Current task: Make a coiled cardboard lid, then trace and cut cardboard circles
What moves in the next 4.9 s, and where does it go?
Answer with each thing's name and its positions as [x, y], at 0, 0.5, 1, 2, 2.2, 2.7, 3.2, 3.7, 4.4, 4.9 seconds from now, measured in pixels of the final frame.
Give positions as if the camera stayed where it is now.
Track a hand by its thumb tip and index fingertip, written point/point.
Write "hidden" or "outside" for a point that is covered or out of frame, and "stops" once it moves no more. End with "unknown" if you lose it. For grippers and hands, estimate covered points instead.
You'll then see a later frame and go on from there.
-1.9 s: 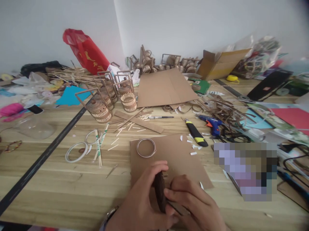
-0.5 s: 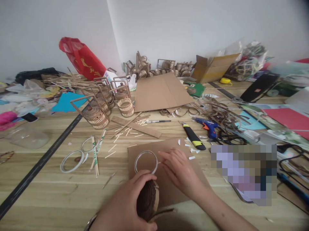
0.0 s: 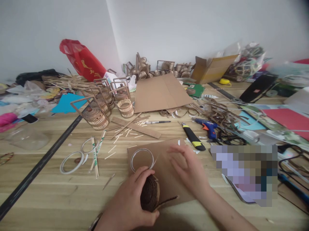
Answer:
coiled cardboard disc: [150, 193] [155, 199] [148, 192] [157, 191] [158, 193] [158, 193] [159, 197] [161, 198] [164, 201] [164, 202]
thin white tape roll: [142, 161] [146, 163] [140, 157] [135, 156] stops
small white strip of tape: hidden hidden [179, 144] [165, 179] [165, 180] [164, 180] [165, 182] [166, 185] [168, 190] [166, 186]
left hand: [150, 213]/[155, 173] [157, 222]/[160, 177] [152, 213]/[153, 173] [166, 215]/[163, 175] [170, 219]/[165, 174] [168, 219]/[165, 177] [165, 219]/[167, 180] [163, 217]/[166, 182] [169, 226]/[167, 184] [171, 224]/[164, 186]
right hand: [171, 157]/[166, 151] [165, 165]/[159, 165] [176, 146]/[181, 143] [167, 178]/[165, 158] [165, 179]/[164, 159] [163, 182]/[163, 161] [164, 181]/[165, 162] [166, 181]/[167, 164] [170, 181]/[173, 163] [169, 186]/[171, 163]

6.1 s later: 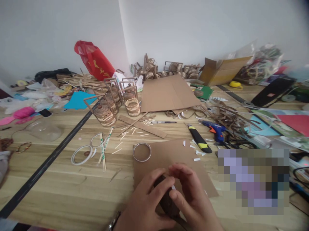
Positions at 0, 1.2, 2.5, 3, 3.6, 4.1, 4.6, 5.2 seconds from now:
left hand: [169, 214]/[173, 178] [161, 209]/[171, 175] [164, 222]/[171, 182] [164, 218]/[170, 177] [167, 224]/[172, 178] [167, 222]/[171, 177] [170, 225]/[173, 178] [168, 221]/[171, 176]
right hand: [173, 189]/[173, 167] [182, 189]/[173, 184] [182, 193]/[175, 192] [186, 197]/[180, 196] [187, 192]/[183, 196] [187, 192]/[183, 193] [186, 190]/[184, 197] [188, 190]/[183, 193]

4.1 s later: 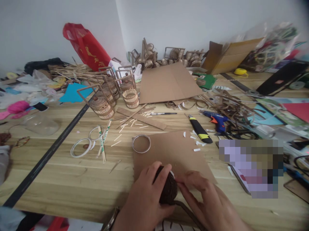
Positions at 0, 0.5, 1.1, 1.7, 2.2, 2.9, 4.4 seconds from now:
coiled cardboard disc: [168, 188] [169, 189] [168, 188] [169, 188] [161, 180] [163, 185] [171, 190]
small white strip of tape: [173, 175] [175, 176] [174, 176] [180, 159] [186, 161] [195, 162] [195, 162]
left hand: [166, 208]/[171, 167] [170, 211]/[172, 168] [168, 207]/[171, 167] [161, 203]/[169, 164] [166, 201]/[161, 162] [161, 203]/[166, 167] [162, 196]/[173, 165]
right hand: [187, 183]/[183, 183] [186, 180]/[183, 188] [188, 180]/[182, 184] [190, 163]/[188, 162] [196, 158]/[187, 156] [184, 194]/[180, 197] [178, 178]/[174, 186]

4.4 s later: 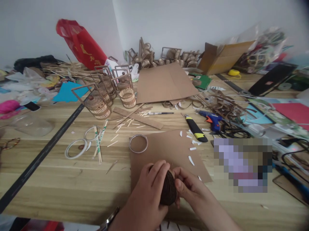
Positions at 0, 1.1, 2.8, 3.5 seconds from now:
coiled cardboard disc: [168, 189] [162, 167] [155, 166] [154, 163]
blue hot glue gun: [212, 119] [216, 117] [245, 129] [209, 151]
left hand: [159, 196]/[170, 165] [161, 173]/[165, 152] [144, 147]/[159, 146] [168, 183]/[162, 147]
right hand: [174, 178]/[170, 185] [216, 124]/[217, 129] [226, 143]/[225, 139] [207, 167]/[191, 157]

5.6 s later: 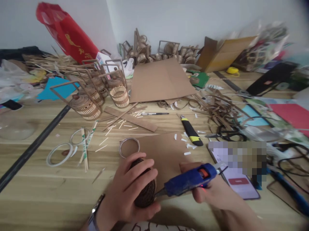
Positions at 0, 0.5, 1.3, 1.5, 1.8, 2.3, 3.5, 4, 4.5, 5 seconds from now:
coiled cardboard disc: [145, 186] [138, 194] [134, 203] [134, 205] [133, 207] [135, 202] [143, 179] [153, 177] [155, 177] [156, 177]
blue hot glue gun: [190, 180] [186, 188] [189, 196] [189, 197] [189, 193] [189, 192] [183, 168] [187, 172] stops
left hand: [158, 203]/[157, 172] [150, 208]/[151, 180] [149, 225]/[147, 189] [149, 229]/[146, 191] outside/[145, 192] [150, 230]/[147, 189] [146, 187]/[147, 164] [156, 181]/[154, 162] [157, 181]/[155, 162] [157, 182]/[156, 161]
right hand: [196, 199]/[199, 191] [192, 215]/[198, 199] [192, 225]/[199, 213] [192, 226]/[200, 209] [192, 227]/[188, 203] [190, 219]/[188, 200] [165, 175]/[165, 170] [165, 176]/[168, 168] [168, 176]/[167, 172] [167, 178]/[167, 175]

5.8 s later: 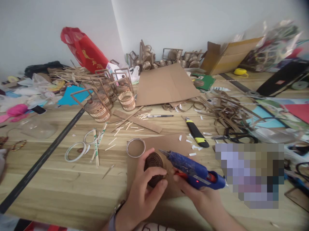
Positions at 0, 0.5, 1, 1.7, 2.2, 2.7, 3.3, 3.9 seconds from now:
coiled cardboard disc: [155, 169] [145, 169] [146, 169] [146, 171] stops
blue hot glue gun: [194, 171] [192, 168] [188, 174] [188, 176] [188, 176] [189, 177] [189, 178] [189, 179]
left hand: [161, 180]/[165, 175] [149, 189]/[150, 183] [150, 192]/[151, 186] [151, 195]/[152, 189] [150, 196]/[151, 192] [150, 195]/[151, 191] [149, 198]/[150, 192] [149, 199]/[149, 193]
right hand: [174, 173]/[174, 169] [195, 174]/[184, 184] [189, 184]/[185, 194] [186, 184]/[179, 189] [187, 184]/[182, 189] [186, 186]/[185, 190] [187, 188]/[186, 193] [187, 189]/[183, 190]

